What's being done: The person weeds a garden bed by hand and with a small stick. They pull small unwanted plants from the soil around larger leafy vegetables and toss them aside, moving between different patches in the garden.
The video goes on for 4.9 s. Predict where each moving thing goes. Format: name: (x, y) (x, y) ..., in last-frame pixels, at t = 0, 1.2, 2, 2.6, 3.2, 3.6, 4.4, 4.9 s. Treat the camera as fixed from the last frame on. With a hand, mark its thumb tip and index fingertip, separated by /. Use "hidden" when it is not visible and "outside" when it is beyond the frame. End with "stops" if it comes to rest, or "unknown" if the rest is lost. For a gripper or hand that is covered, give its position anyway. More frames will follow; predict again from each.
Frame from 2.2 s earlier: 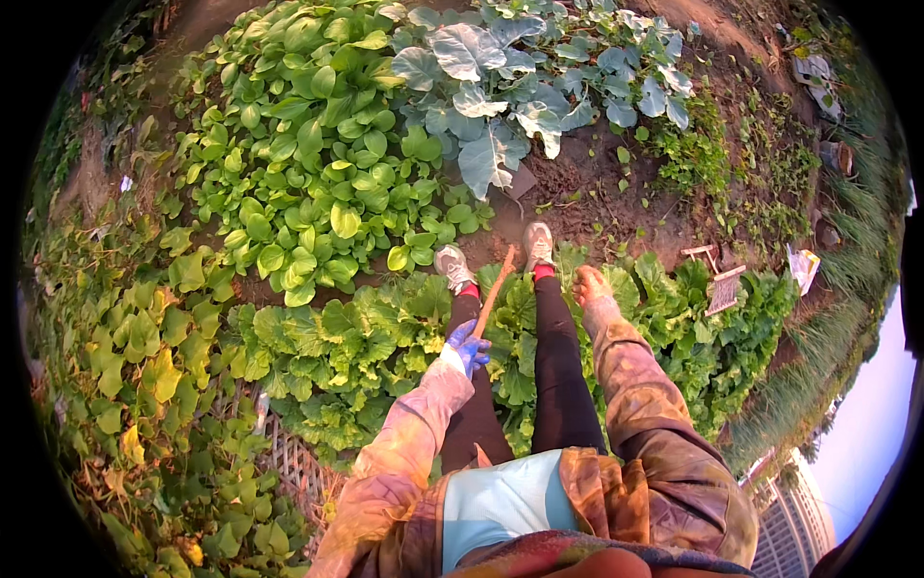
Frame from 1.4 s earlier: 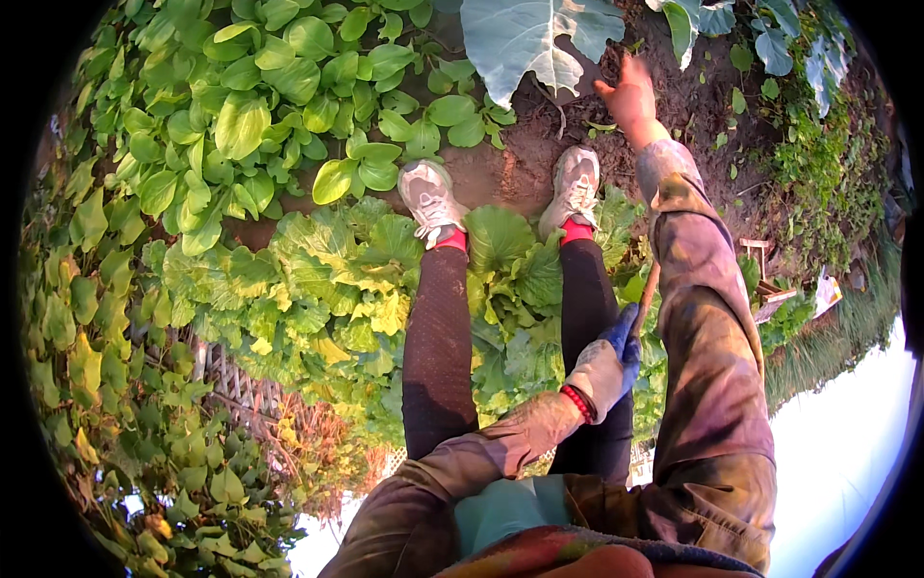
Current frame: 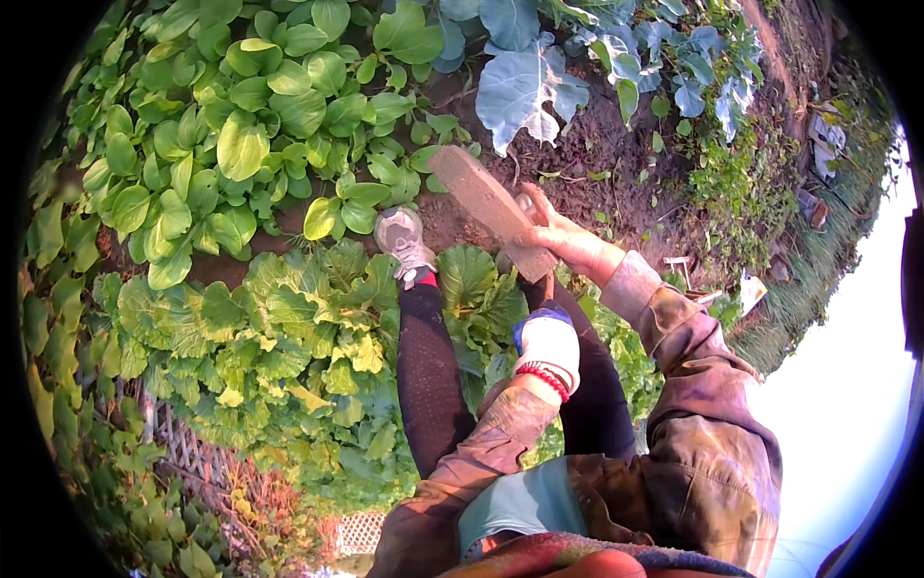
wooden stick: (549, 289) (600, 230) (542, 160) (533, 173) (537, 165) (533, 188) (529, 227) (538, 236)
reddish-brown brick: (491, 211) (664, 278) (656, 258) stops
left hand: (559, 329)/(554, 321) (578, 271)/(584, 246) (523, 221)/(522, 194) (546, 229)/(544, 201) (552, 219)/(549, 195) (555, 250)/(549, 224) (535, 286)/(536, 263) (538, 287)/(540, 262)
right hand: (527, 238)/(533, 190) (669, 286)/(666, 303) (516, 170)/(492, 173) (508, 165)/(506, 168) (509, 157)/(508, 159) (501, 191)/(497, 189) (504, 226)/(503, 230) (518, 230)/(519, 231)

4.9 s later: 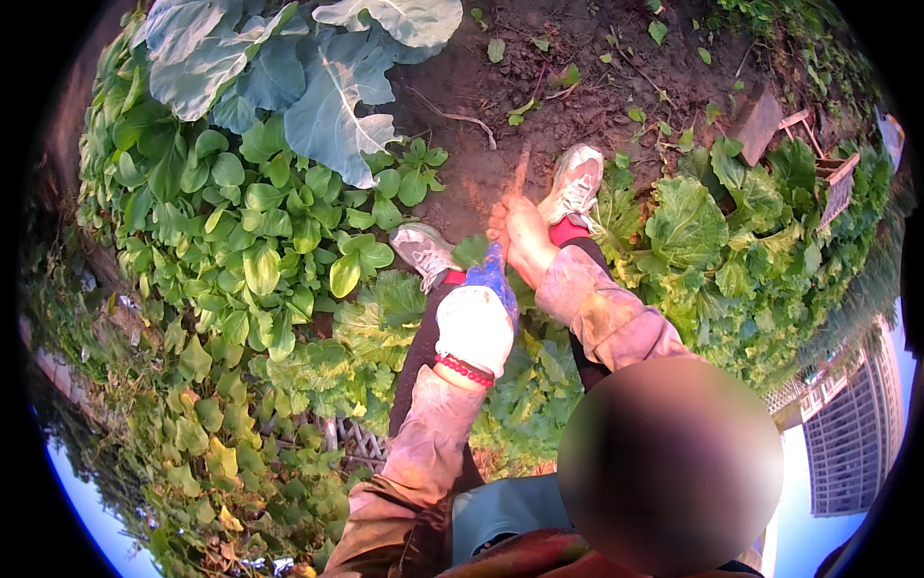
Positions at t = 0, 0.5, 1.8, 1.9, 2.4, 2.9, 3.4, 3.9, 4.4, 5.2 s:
wooden stick: (510, 207) (535, 185) (507, 208) (491, 191) (453, 193) (467, 211) (448, 143) (446, 110) (437, 120) (421, 149)
left hand: (498, 287)/(497, 253) (545, 260)/(533, 225) (515, 298)/(502, 256) (506, 290)/(493, 246) (470, 278)/(454, 251) (480, 299)/(465, 263) (461, 245)/(446, 202) (443, 183)/(440, 161) (453, 161)/(444, 137) (401, 222)/(402, 193)
right hand: (503, 200)/(506, 200) (518, 184)/(515, 185) (485, 203)/(487, 205) (476, 191)/(477, 193) (442, 198)/(443, 202) (457, 218)/(458, 218) (439, 150)/(439, 148) (430, 128)/(422, 128) (435, 107)/(428, 111) (407, 140)/(399, 145)

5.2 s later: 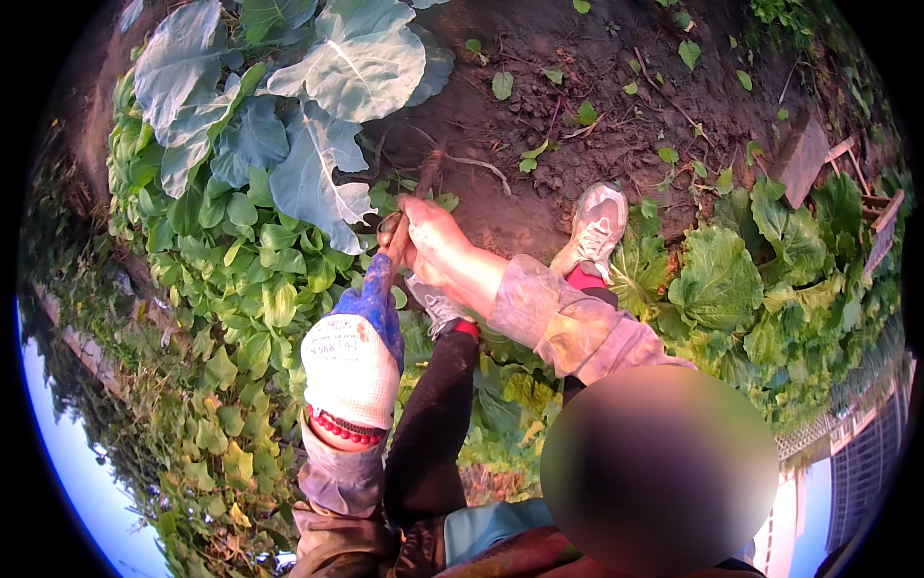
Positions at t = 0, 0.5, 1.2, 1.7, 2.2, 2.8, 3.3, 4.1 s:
wooden stick: (410, 212) (520, 336) (503, 353) (500, 354) (501, 356) (508, 338) (508, 339) (505, 345)
left hand: (379, 302)/(382, 268) (483, 429)/(488, 390) (475, 439)/(476, 394) (464, 440)/(473, 392) (468, 441)/(475, 391) (466, 442)/(472, 391) stops
right hand: (400, 198)/(396, 199) (504, 52)/(520, 43) (463, 157)/(470, 153) (467, 137)/(479, 140) (473, 144)/(473, 123) (478, 136)/(474, 126) (484, 134)/(474, 126) (482, 128)/(478, 120)

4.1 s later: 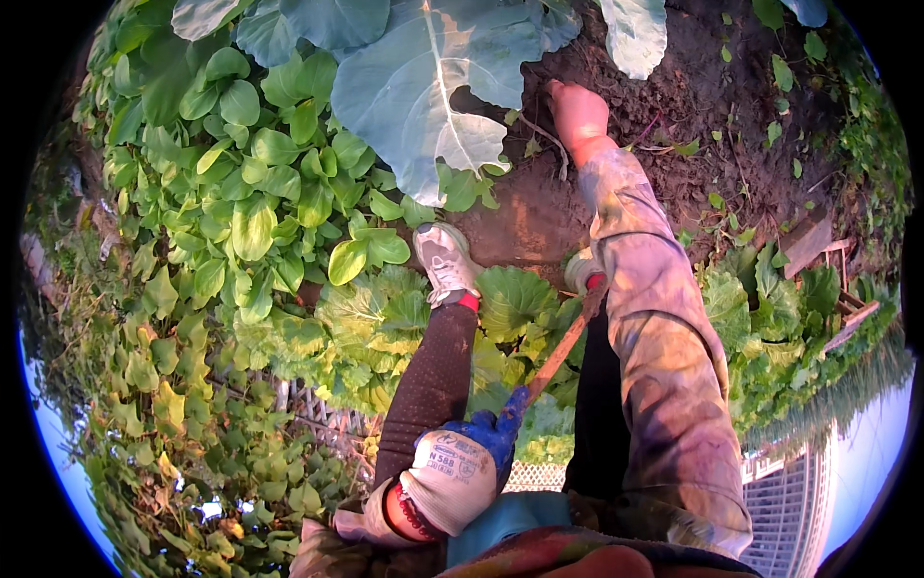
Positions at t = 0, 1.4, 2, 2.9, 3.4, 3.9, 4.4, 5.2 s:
wooden stick: (564, 347) (341, 565) outside hidden hidden hidden hidden hidden
left hand: (497, 446)/(516, 393) outside/(331, 574) outside unknown
right hand: (556, 102)/(554, 91) (707, 498)/(732, 477) (649, 549)/(676, 537) (589, 508)/(602, 493) (739, 486)/(751, 471) (660, 500)/(678, 485) (673, 487)/(686, 473) (758, 452)/(762, 440)

